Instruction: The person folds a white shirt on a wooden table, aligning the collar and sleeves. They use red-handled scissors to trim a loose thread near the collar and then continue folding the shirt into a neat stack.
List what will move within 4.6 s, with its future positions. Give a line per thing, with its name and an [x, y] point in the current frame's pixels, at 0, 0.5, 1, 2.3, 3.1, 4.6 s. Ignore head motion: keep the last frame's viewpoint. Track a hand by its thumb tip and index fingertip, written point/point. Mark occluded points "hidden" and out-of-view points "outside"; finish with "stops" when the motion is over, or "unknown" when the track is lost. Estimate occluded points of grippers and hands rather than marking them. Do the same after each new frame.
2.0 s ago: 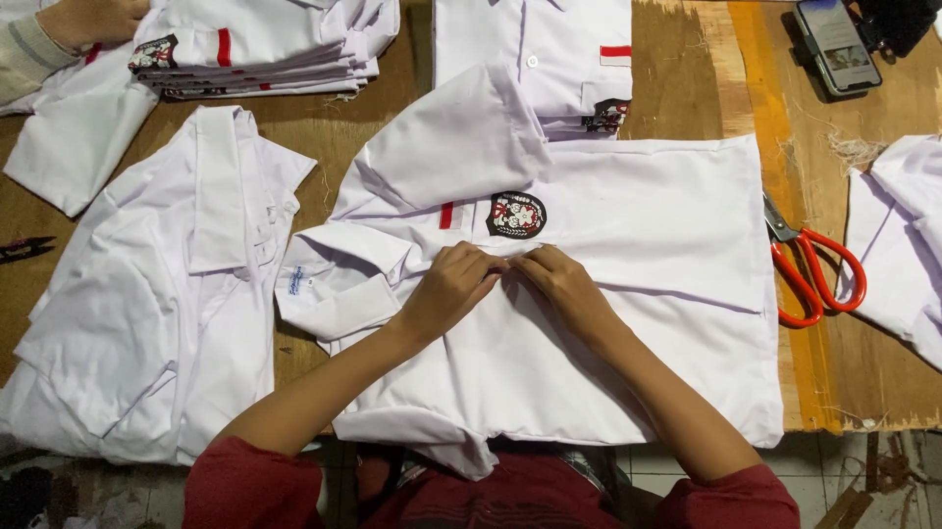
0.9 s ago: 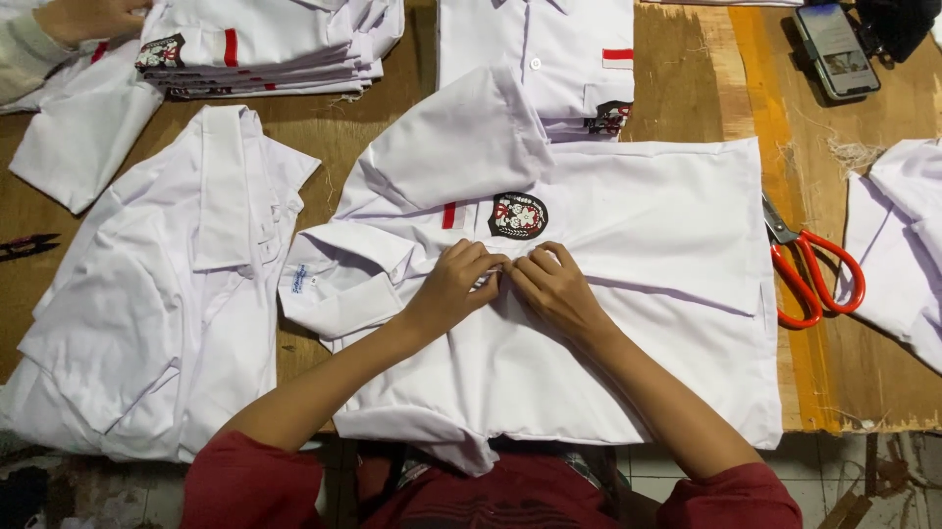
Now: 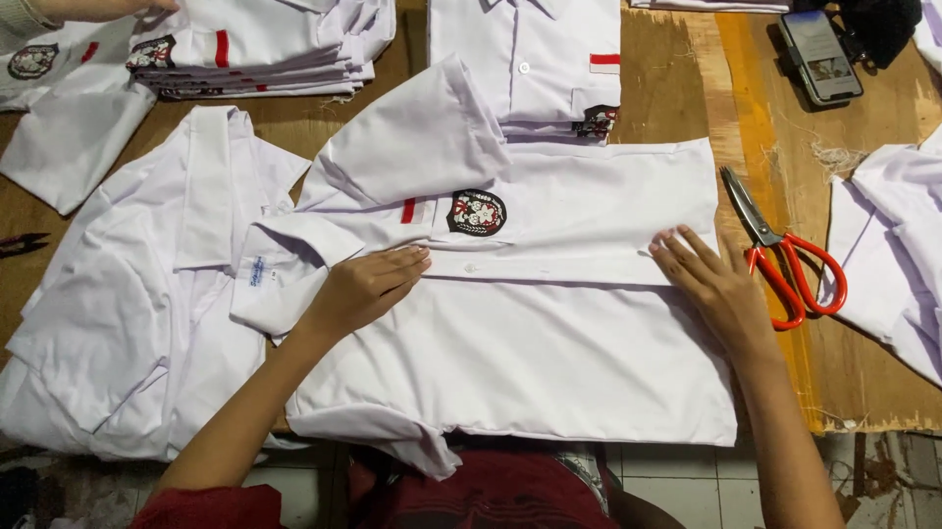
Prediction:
left hand: [419, 275]/[428, 269] [467, 287]/[476, 265] [539, 271]/[532, 269] stops
right hand: [663, 286]/[654, 246] [676, 308]/[642, 266] [549, 280]/[556, 269] [556, 275]/[556, 268] [558, 276]/[555, 269] [551, 271]/[555, 268]

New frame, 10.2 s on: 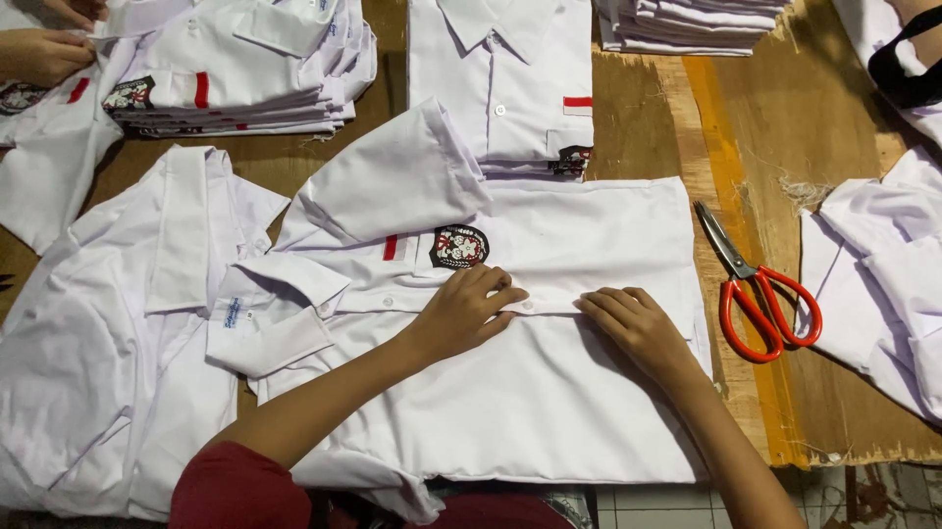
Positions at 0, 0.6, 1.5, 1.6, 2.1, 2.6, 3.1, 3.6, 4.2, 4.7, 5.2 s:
left hand: [511, 312]/[519, 297] [510, 313]/[525, 292] [511, 311]/[529, 291] [510, 311]/[528, 290] [510, 311]/[527, 290] [509, 312]/[529, 290] [509, 311]/[527, 291] [508, 311]/[526, 296] [512, 313]/[529, 296] [583, 320]/[586, 298] [598, 308]/[592, 300]
right hand: [591, 314]/[581, 304] [652, 322]/[636, 303] [625, 335]/[629, 313] [633, 334]/[640, 320] [672, 320]/[671, 311] [606, 314]/[608, 307] [606, 312]/[609, 311] [606, 316]/[605, 308] [611, 322]/[603, 302] stops

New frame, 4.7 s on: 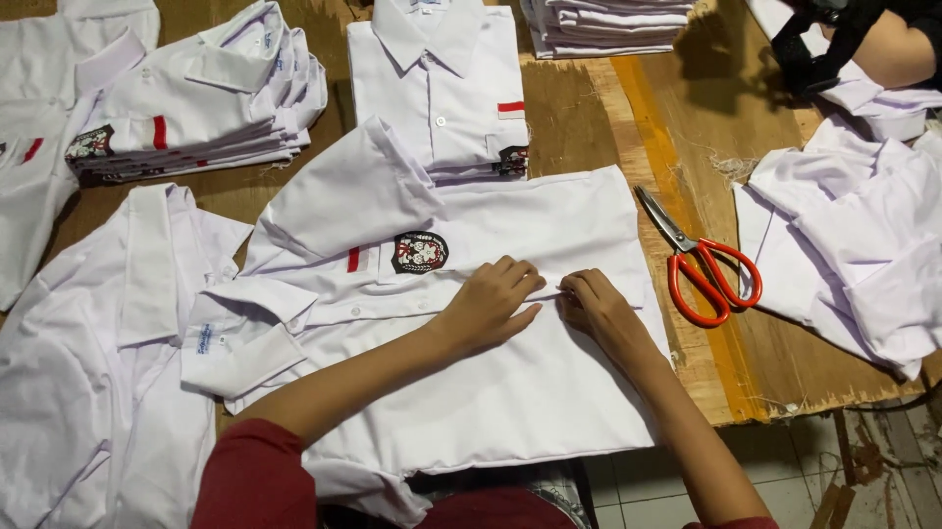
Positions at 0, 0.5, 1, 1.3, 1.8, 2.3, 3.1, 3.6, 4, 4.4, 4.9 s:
left hand: [540, 307]/[540, 286] [553, 295]/[547, 287] stops
right hand: [566, 302]/[563, 286] [565, 301]/[562, 285] [563, 295]/[562, 284] [567, 294]/[563, 284] [565, 289]/[569, 286] [565, 285]/[572, 293] stops

